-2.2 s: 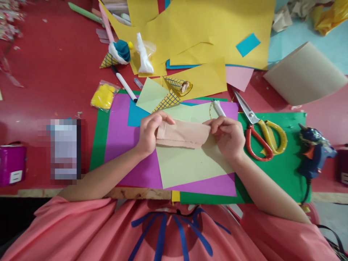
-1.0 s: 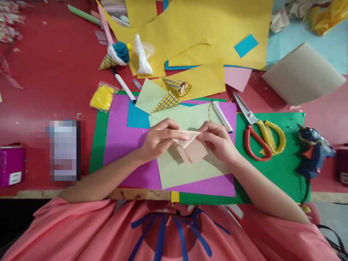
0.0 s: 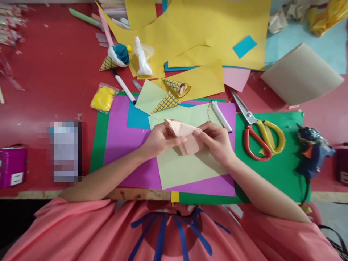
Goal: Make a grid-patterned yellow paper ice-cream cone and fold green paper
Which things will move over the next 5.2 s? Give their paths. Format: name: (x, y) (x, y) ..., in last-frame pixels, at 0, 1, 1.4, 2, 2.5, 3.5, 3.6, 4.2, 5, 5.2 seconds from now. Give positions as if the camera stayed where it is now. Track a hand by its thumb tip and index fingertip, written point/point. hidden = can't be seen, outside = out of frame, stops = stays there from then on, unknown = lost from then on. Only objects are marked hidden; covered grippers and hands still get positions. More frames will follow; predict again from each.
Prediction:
beige tissue piece: (185, 136) (185, 138) (185, 137) (184, 134) (189, 136) (188, 134) (188, 134) (192, 141) (193, 132) (192, 131)
yellow grid-patterned paper cone: (168, 102) (168, 102) (168, 102) (168, 102) (168, 102) (168, 102) (168, 102) (168, 102) (168, 102) (173, 108)
left hand: (187, 138)/(183, 128) (177, 133)/(186, 125) (183, 136)/(183, 128) (182, 134)/(181, 127) (182, 138)/(189, 132) (180, 144)/(195, 136) (183, 146)/(195, 136) (181, 130)/(177, 132) (167, 113)/(164, 94) (167, 115)/(168, 107)
right hand: (195, 131)/(196, 137) (197, 128)/(195, 131) (196, 130)/(194, 129) (198, 131)/(197, 128) (199, 128)/(199, 127) (198, 128)/(196, 129) (197, 129)/(196, 129) (198, 131)/(191, 135) (195, 130)/(194, 129) (195, 130)/(195, 129)

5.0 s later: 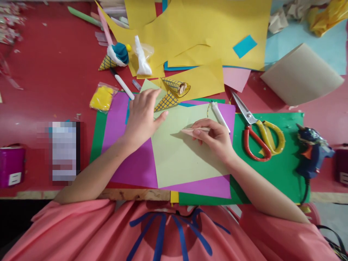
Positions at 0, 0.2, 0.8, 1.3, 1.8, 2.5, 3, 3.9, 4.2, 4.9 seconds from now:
beige tissue piece: (192, 132) (192, 132) (210, 136) (202, 131) (199, 128) (190, 125) (186, 133) (182, 134) hidden hidden
yellow grid-patterned paper cone: (168, 102) (172, 108) (184, 130) (188, 132) (188, 128) (183, 125) (179, 137) (177, 136) (180, 140) (180, 141)
left hand: (167, 112)/(164, 93) (167, 115)/(168, 107) (177, 131)/(179, 122) (183, 139)/(189, 123) (182, 134)/(186, 120) (176, 130)/(177, 121) (177, 137)/(175, 134) (179, 140)/(176, 134) (180, 141)/(178, 138) (178, 142)/(179, 139)
right hand: (195, 130)/(193, 130) (195, 130)/(195, 129) (214, 138)/(216, 136) (197, 131)/(200, 131) (197, 129)/(198, 128) (204, 139)/(195, 132) (186, 156)/(177, 144) (188, 154)/(178, 141) (181, 160)/(173, 147) (187, 159)/(178, 150)

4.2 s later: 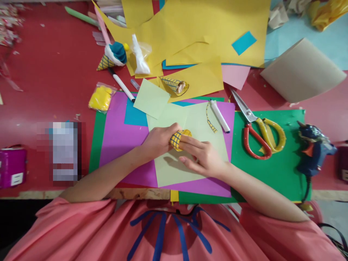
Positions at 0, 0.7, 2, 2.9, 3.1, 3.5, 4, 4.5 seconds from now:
beige tissue piece: hidden hidden (180, 139) (179, 139) (178, 139) (178, 136) (178, 132) (178, 133)
left hand: (179, 140)/(177, 137) (177, 141)/(178, 138) (176, 142)/(175, 136) (180, 144)/(177, 137) (179, 145)/(177, 138) (178, 142)/(178, 137) (182, 139)/(181, 127) (179, 138)/(181, 128)
right hand: (180, 159)/(172, 146) (186, 158)/(177, 149) (198, 146)/(190, 144) (186, 155)/(177, 139) (187, 158)/(178, 148) (186, 156)/(176, 146) (184, 153)/(177, 135) (185, 151)/(178, 135)

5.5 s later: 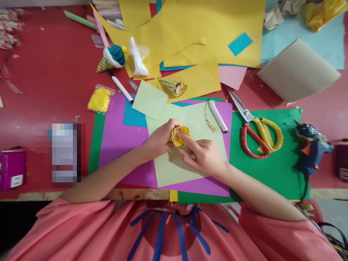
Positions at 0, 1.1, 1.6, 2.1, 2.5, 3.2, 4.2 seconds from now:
yellow grid-patterned paper cone: (178, 136) (177, 132) (164, 116) (167, 118) (174, 126) (180, 127) (179, 127)
left hand: (179, 140)/(179, 129) (175, 136)/(176, 126) (162, 119)/(165, 111) (164, 122)/(168, 110) (173, 133)/(180, 115) (187, 144)/(182, 113) (182, 135)/(177, 132)
right hand: (181, 150)/(176, 135) (184, 148)/(177, 137) (306, 76)/(295, 79) (237, 101)/(229, 108) (181, 140)/(178, 131) (180, 138)/(183, 130) (182, 138)/(179, 125)

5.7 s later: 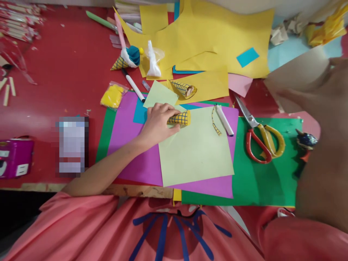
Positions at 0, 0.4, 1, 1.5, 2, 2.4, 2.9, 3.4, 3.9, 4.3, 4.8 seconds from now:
beige tissue roll: (302, 76) (249, 120) (245, 125) (243, 128) (238, 130) (245, 125) (304, 92) (296, 84) (293, 93) stops
beige tissue piece: hidden hidden (198, 146) (197, 141) (193, 142) (189, 141) (190, 148) (191, 147) (192, 143) (194, 129) (195, 132)
left hand: (177, 124)/(180, 115) (180, 122)/(185, 110) (195, 133)/(189, 131) (188, 125)/(175, 136) (186, 123)/(173, 134) (182, 121)/(170, 133) (187, 138)/(178, 140) (191, 137)/(180, 140) (190, 131)/(185, 133) (183, 123)/(180, 122) (185, 130)/(181, 133)
right hand: (274, 93)/(328, 64) (272, 107)/(240, 109) unknown

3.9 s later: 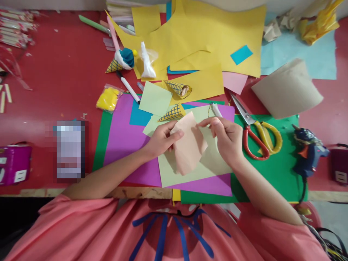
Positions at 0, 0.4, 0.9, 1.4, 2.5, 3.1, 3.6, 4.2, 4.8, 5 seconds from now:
beige tissue piece: (189, 143) (190, 128) (191, 132) (192, 137) (192, 131) (188, 135) (190, 144) (191, 146) (187, 144) (186, 145)
left hand: (186, 131)/(182, 133) (178, 123)/(176, 122) (181, 130)/(177, 133) (176, 123)/(177, 126) (177, 127)/(180, 123) (177, 128)/(171, 128) (186, 135)/(183, 131) (190, 148)/(196, 145) (185, 137)/(187, 133) (188, 142)/(189, 131)
right hand: (214, 119)/(202, 128) (206, 126)/(195, 123) (201, 129)/(197, 125) (206, 127)/(203, 126) (206, 126)/(203, 122) (210, 128)/(209, 139) (189, 143)/(188, 145) (193, 136)/(196, 140) (189, 143)/(187, 145) (188, 143)/(184, 141)

